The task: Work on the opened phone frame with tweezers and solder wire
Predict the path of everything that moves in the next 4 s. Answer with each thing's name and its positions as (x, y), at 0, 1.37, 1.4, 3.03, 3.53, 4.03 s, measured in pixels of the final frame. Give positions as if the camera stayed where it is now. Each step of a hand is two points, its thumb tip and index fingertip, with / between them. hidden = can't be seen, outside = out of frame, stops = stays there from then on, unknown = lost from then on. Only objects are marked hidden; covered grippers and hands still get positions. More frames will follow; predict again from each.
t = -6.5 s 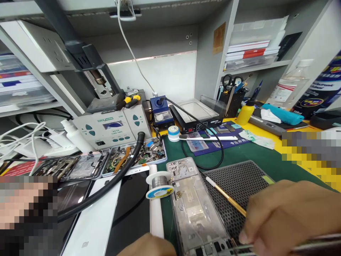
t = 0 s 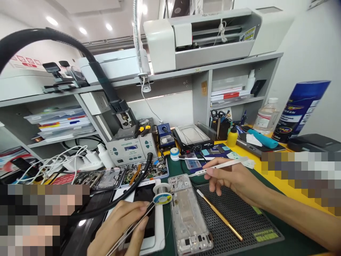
long silver tweezers: (218, 166) (215, 185) (214, 187) (222, 202) (225, 165) (254, 185)
slim metal tweezers: (131, 229) (160, 225) (161, 228) hidden hidden (158, 217)
left hand: (137, 217)/(147, 214) (172, 221)/(181, 228) (172, 222)/(181, 229) unknown
right hand: (203, 169)/(203, 172) (207, 195)/(204, 192) (207, 199)/(203, 195) (208, 215)/(204, 217) (211, 164)/(212, 169) (219, 171)/(219, 165)

